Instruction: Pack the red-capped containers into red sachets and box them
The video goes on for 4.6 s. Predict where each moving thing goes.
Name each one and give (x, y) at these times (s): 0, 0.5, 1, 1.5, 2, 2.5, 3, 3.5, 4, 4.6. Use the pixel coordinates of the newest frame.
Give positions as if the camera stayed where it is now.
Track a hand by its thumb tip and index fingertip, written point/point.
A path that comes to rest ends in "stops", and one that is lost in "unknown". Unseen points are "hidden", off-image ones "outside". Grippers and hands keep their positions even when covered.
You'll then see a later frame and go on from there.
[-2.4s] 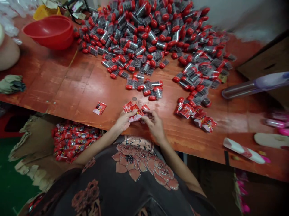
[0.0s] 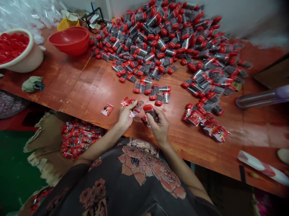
stack of red sachets: (129, 106) (131, 107) (130, 107) (130, 107) (132, 105) (131, 105) (133, 109) (134, 109) (138, 112) (138, 112)
red-capped container: (150, 112) (151, 111) (150, 111) (149, 112) (145, 113) (145, 113) (147, 112) (146, 112) (150, 114) (161, 114)
red printed sachet: (136, 109) (137, 111) (137, 110) (137, 110) (140, 107) (138, 107) (142, 106) (143, 109) (147, 111) (161, 113)
left hand: (138, 101)/(135, 102) (138, 103)/(137, 103) (138, 101)/(136, 102) (139, 102)/(137, 102) (146, 109)/(141, 106) (145, 110)/(141, 106) (146, 113)/(143, 108) (146, 113)/(142, 109) (150, 116)/(146, 114) (144, 110)/(141, 107)
right hand: (149, 115)/(150, 106) (149, 113)/(150, 105) (148, 114)/(149, 106) (147, 115)/(148, 107) (146, 116)/(145, 107) (144, 119)/(145, 107) (147, 117)/(148, 108) (144, 120)/(147, 107) (146, 119)/(149, 116) (158, 116)/(160, 111)

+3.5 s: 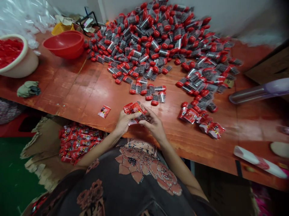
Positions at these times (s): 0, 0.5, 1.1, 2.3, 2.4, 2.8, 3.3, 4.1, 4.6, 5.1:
stack of red sachets: (130, 110) (134, 112) (134, 112) (126, 108) (126, 108) (124, 107) (125, 106) (128, 113) (124, 108) (129, 111)
red-capped container: (142, 113) (146, 114) (157, 113) hidden hidden hidden hidden hidden hidden hidden
red printed sachet: (138, 109) (143, 112) (156, 113) (160, 114) stops
red-capped container: (155, 100) (155, 100) (155, 100) (148, 105) (143, 109) (139, 112) (137, 111) (142, 112) stops
red printed sachet: hidden hidden hidden (130, 110) (130, 110) (131, 110) (132, 107) (136, 105) (141, 105) (138, 104)
left hand: (142, 113)/(138, 109) (145, 116)/(142, 114) (140, 111)/(137, 108) (130, 102)/(128, 103) (130, 102)/(128, 102) (132, 102)/(130, 103) (139, 109)/(136, 106) (141, 113)/(137, 110) (134, 106)/(134, 109) (141, 112)/(138, 111)
right hand: (140, 120)/(143, 107) (142, 120)/(146, 116) (154, 116)/(156, 111) (148, 109)/(146, 101) (144, 113)/(143, 103) (141, 115)/(140, 104) (140, 117)/(139, 105) (144, 119)/(146, 106) (147, 116)/(148, 106) (144, 117)/(146, 107)

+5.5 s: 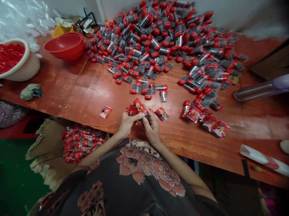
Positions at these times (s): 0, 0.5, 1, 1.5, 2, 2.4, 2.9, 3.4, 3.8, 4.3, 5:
stack of red sachets: (131, 111) (127, 110) (129, 111) (130, 112) (133, 114) (130, 112) (135, 105) (131, 105) (130, 106) (128, 106) (131, 106)
red printed sachet: (140, 106) (140, 107) (138, 107) (139, 110) (141, 112) (151, 115) (151, 115) (151, 115) hidden hidden hidden
red-capped container: (163, 96) (163, 96) (163, 96) (163, 96) (163, 96) (163, 96) (163, 96) (163, 97) (150, 109) (144, 110) (143, 112)
left hand: (144, 114)/(140, 114) (137, 108)/(135, 113) (140, 112)/(137, 114) (140, 113)/(137, 115) (143, 114)/(140, 116) (137, 109)/(136, 106) (143, 105)/(140, 104) (136, 102)/(135, 101) (136, 101)/(134, 102) (137, 102)/(135, 102) (145, 111)/(141, 108)
right hand: (144, 118)/(144, 109) (145, 117)/(146, 113) (143, 118)/(143, 107) (143, 118)/(144, 113) (144, 117)/(148, 117) (154, 117)/(156, 112) (149, 106)/(146, 100) (159, 98)/(161, 92) (148, 111)/(150, 105) (144, 113)/(144, 105) (144, 116)/(144, 106)

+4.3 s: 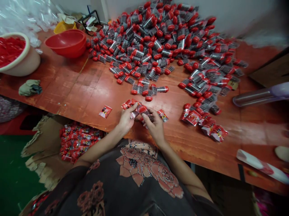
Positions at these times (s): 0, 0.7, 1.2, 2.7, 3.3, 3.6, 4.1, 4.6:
stack of red sachets: (129, 107) (131, 107) (131, 106) (132, 102) (135, 104) (135, 105) (134, 109) (133, 111)
red-capped container: (145, 112) (143, 113) (147, 116) (149, 113) (153, 115) (151, 114) (149, 112) (147, 115)
red printed sachet: (135, 110) (138, 107) (137, 105) (140, 104) (139, 106) (140, 105) (143, 106) (142, 111)
left hand: (138, 103)/(135, 103) (145, 113)/(142, 109) (145, 109)/(140, 107) (147, 103)/(141, 104) (151, 115)/(146, 109) (150, 113)/(145, 109) (147, 113)/(144, 108) (146, 115)/(143, 113)
right hand: (144, 115)/(145, 106) (144, 118)/(145, 107) (144, 119)/(146, 108) (149, 117)/(150, 112) (146, 118)/(152, 109) (146, 118)/(150, 107) (147, 117)/(151, 106) (146, 119)/(147, 113)

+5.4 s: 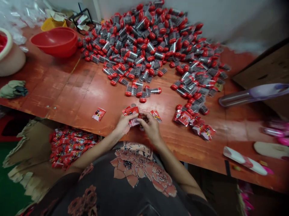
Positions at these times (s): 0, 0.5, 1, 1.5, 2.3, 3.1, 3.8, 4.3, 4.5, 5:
stack of red sachets: (131, 115) (125, 108) (124, 109) (125, 109) (124, 107) (127, 106) (127, 111) (127, 114) (130, 119) (127, 114)
red printed sachet: (142, 118) (150, 118) (150, 118) hidden hidden hidden hidden hidden hidden hidden
red-capped container: (147, 91) (147, 91) (149, 97) (142, 111) (138, 114) (140, 115) (140, 115) (142, 117) (143, 119) hidden
red printed sachet: hidden (131, 110) (128, 112) (131, 112) (131, 110) (134, 108) (136, 109) (137, 112) (140, 115) (138, 115)
left hand: (138, 113)/(136, 111) (132, 105)/(129, 104) (128, 104)/(126, 104) (131, 103)/(129, 102) (138, 111)/(134, 104) (141, 113)/(137, 106) (140, 116)/(137, 111) (140, 118)/(137, 114) (138, 117)/(137, 115) (135, 114)/(132, 110)
right hand: (140, 118)/(139, 112) (143, 98)/(139, 97) (149, 99)/(148, 95) (143, 117)/(145, 107) (141, 119)/(140, 111) (143, 123)/(141, 114) (143, 124)/(143, 111) (140, 122)/(141, 114) (145, 120)/(146, 117) (137, 116)/(135, 110)

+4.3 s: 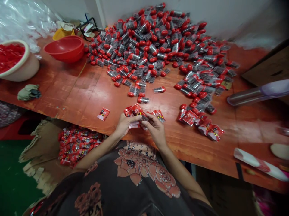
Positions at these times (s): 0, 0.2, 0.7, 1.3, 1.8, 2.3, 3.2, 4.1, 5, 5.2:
stack of red sachets: (130, 113) (133, 118) (130, 113) (123, 109) (124, 110) (124, 110) (123, 108) (124, 111) (125, 111) (119, 108)
red printed sachet: (139, 112) (143, 114) (141, 114) (149, 117) hidden hidden hidden hidden hidden hidden
red-capped container: (143, 100) (143, 100) (143, 100) (142, 100) (140, 111) (141, 111) (137, 113) (140, 114) stops
red printed sachet: hidden hidden hidden (127, 111) (128, 111) (130, 113) (130, 111) (135, 109) (135, 110) (133, 113)
left hand: (142, 116)/(139, 113) (140, 116)/(139, 114) (138, 113)/(135, 110) (129, 105)/(127, 105) (129, 106)/(127, 104) (131, 105)/(129, 105) (138, 113)/(134, 108) (136, 114)/(134, 110) (137, 115)/(133, 111) (131, 110)/(125, 109)
right hand: (143, 121)/(143, 113) (148, 119)/(149, 116) (139, 116)/(137, 110) (143, 102)/(142, 99) (142, 114)/(140, 107) (141, 117)/(142, 107) (141, 119)/(140, 111) (143, 118)/(142, 109) (143, 119)/(143, 112) (143, 119)/(143, 114)

